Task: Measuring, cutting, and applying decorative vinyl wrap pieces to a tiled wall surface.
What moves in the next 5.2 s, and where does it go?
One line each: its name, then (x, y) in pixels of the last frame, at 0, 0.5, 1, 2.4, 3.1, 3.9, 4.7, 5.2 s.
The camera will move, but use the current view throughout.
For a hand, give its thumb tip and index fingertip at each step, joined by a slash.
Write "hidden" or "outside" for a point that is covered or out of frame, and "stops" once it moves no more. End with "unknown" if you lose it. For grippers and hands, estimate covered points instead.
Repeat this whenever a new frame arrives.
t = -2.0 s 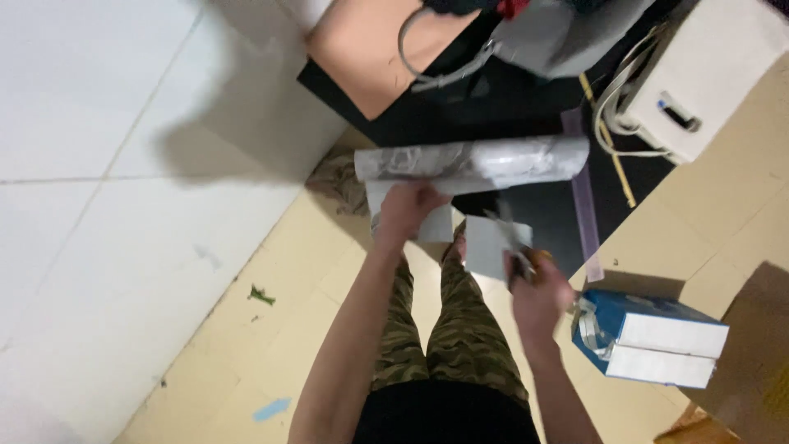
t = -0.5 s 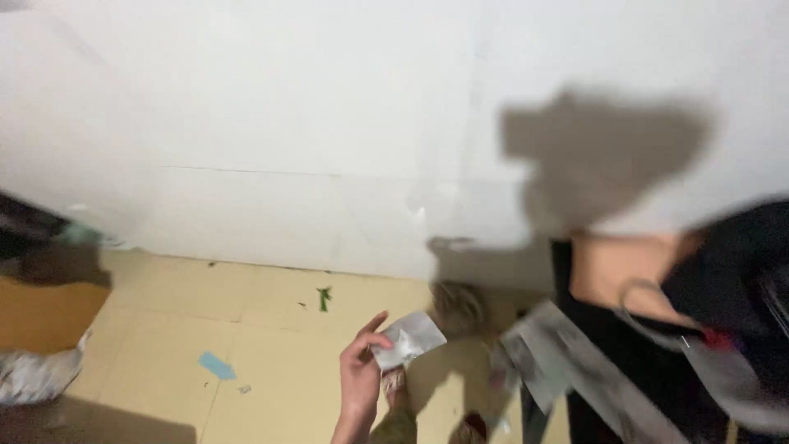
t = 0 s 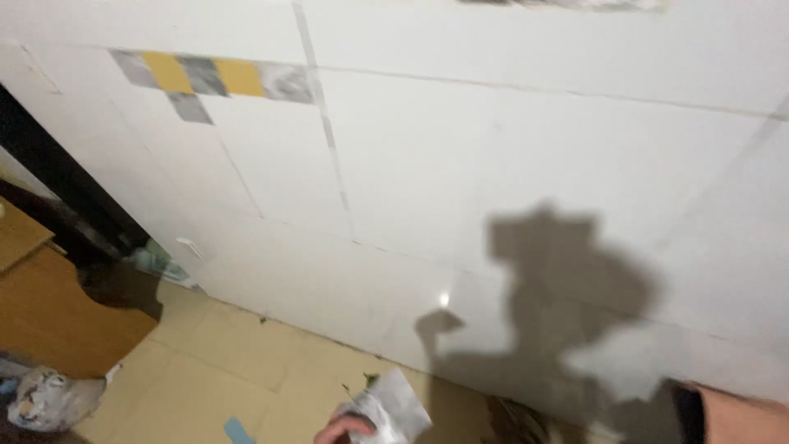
gray marble-patterned vinyl piece: (388, 409) (250, 320) (168, 149) (189, 104) (188, 104) (179, 101) (182, 106) (168, 158)
left hand: (350, 442)/(364, 433) (174, 307)/(186, 298) (149, 148)/(147, 146) (170, 98)/(168, 100) (165, 95)/(162, 96) (155, 105)/(160, 96) (173, 113)/(168, 100) (154, 141)/(143, 152)

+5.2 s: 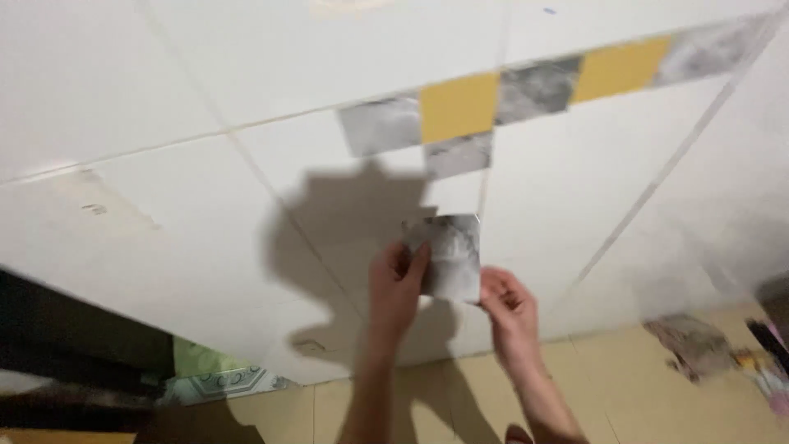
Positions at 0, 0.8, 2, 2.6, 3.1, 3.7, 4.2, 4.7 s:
gray marble-patterned vinyl piece: (445, 257) (713, 320) outside outside outside outside outside outside
left hand: (419, 243)/(412, 267) (731, 327)/(716, 304) outside outside outside outside outside outside
right hand: (481, 283)/(482, 273) (744, 334)/(751, 333) outside outside outside outside outside outside

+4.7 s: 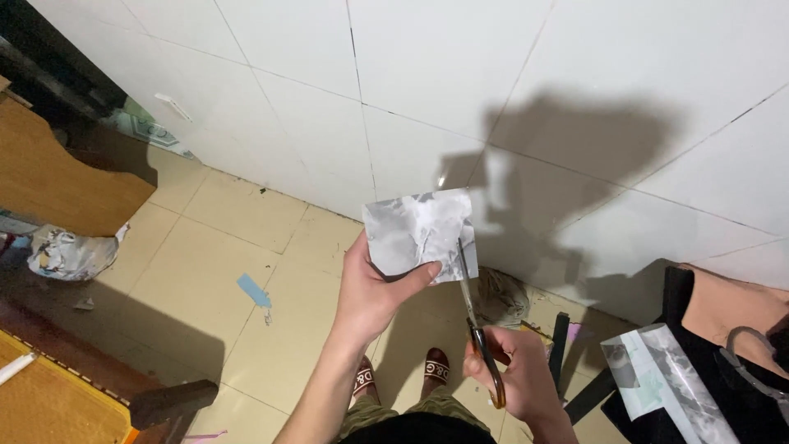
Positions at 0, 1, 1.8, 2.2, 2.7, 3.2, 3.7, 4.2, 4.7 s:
gray marble-patterned vinyl piece: (420, 236) (410, 227) (393, 224) (276, 232) (71, 245) outside outside outside (9, 260)
scissors with black and orange handles: (475, 324) (463, 313) (450, 308) (362, 292) (190, 272) (43, 231) outside (24, 259) (23, 252)
left hand: (438, 266)/(413, 228) (428, 258)/(404, 219) (409, 248)/(390, 222) (291, 246)/(274, 230) (78, 246)/(75, 244) outside outside outside (15, 253)/(19, 259)
right hand: (465, 354)/(469, 364) (453, 343)/(460, 358) (434, 333)/(444, 351) (357, 328)/(361, 334) (187, 301)/(200, 304) (39, 250)/(57, 250) outside (21, 267)/(34, 262) (20, 260)/(34, 257)

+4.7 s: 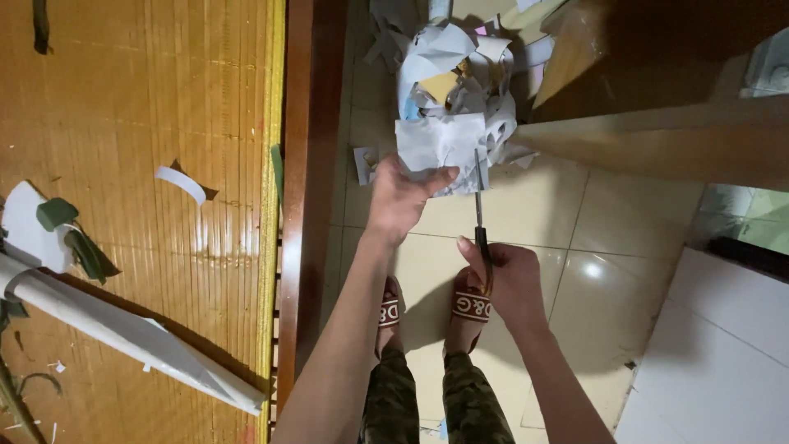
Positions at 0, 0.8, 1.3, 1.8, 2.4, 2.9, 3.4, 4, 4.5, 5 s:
gray marble-patterned vinyl piece: (441, 153) (441, 149) (443, 145) (444, 145) (444, 139) (444, 138) (435, 140) (294, 161) outside hidden
scissors with black and orange handles: (481, 228) (472, 193) (471, 186) (473, 179) (472, 169) (472, 166) (468, 163) (458, 277) outside hidden
left hand: (469, 180)/(449, 170) (463, 168)/(447, 149) (464, 163)/(447, 145) (460, 164)/(444, 147) (457, 163)/(441, 146) (459, 157)/(444, 140) (452, 154)/(435, 133) (281, 194)/(302, 158) unknown
right hand: (456, 240)/(476, 282) (448, 201)/(466, 239) (449, 195)/(464, 231) (452, 187)/(465, 223) (451, 181)/(465, 215) (451, 176)/(464, 206) (447, 171)/(463, 205) (428, 296)/(432, 309) outside unknown

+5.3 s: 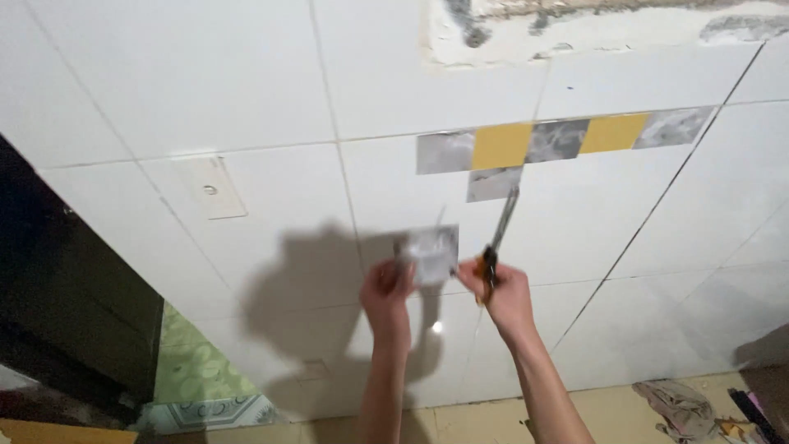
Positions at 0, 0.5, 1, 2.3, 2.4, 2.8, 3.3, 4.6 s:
gray marble-patterned vinyl piece: (427, 254) (433, 207) (433, 209) (437, 193) stops
scissors with black and orange handles: (493, 248) (483, 203) (485, 196) (490, 188) (490, 186) (499, 200) (483, 194) (491, 199)
left hand: (411, 270)/(402, 271) (423, 216)/(414, 217) (421, 204)/(408, 210) (429, 205)/(426, 214) (429, 205)/(427, 214) (430, 204)/(430, 214) (429, 204)/(429, 213) (430, 206)/(438, 184)
right hand: (454, 274)/(459, 281) (452, 216)/(460, 213) (458, 208)/(467, 208) (458, 193)/(466, 195) (459, 192)/(466, 194) (466, 207)/(477, 211) (451, 204)/(465, 215) (461, 206)/(475, 218)

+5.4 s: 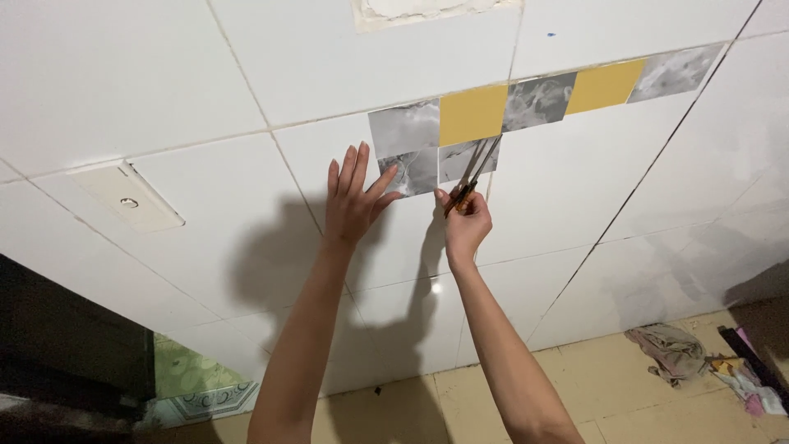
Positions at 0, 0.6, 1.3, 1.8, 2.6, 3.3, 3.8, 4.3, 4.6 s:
gray marble-patterned vinyl piece: (409, 173) (409, 174) (408, 175) (407, 174) (409, 183) (399, 255) (390, 273) (341, 269) (355, 280)
scissors with black and orange handles: (470, 181) (470, 183) (468, 183) (467, 182) (466, 182) (478, 239) (466, 256) (437, 353) (424, 349)
left hand: (401, 193)/(397, 165) (402, 194)/(399, 166) (400, 194)/(398, 167) (399, 191)/(398, 166) (400, 192)/(395, 176) (401, 261)/(388, 256) (403, 296)/(377, 275) (357, 288)/(328, 266) (372, 300)/(344, 296)
right hand: (435, 190)/(454, 201) (434, 192)/(453, 203) (435, 191)/(455, 205) (435, 192)/(455, 205) (437, 194)/(455, 205) (437, 278)/(446, 267) (425, 296)/(436, 288) (425, 382)/(443, 393) (416, 380)/(426, 391)

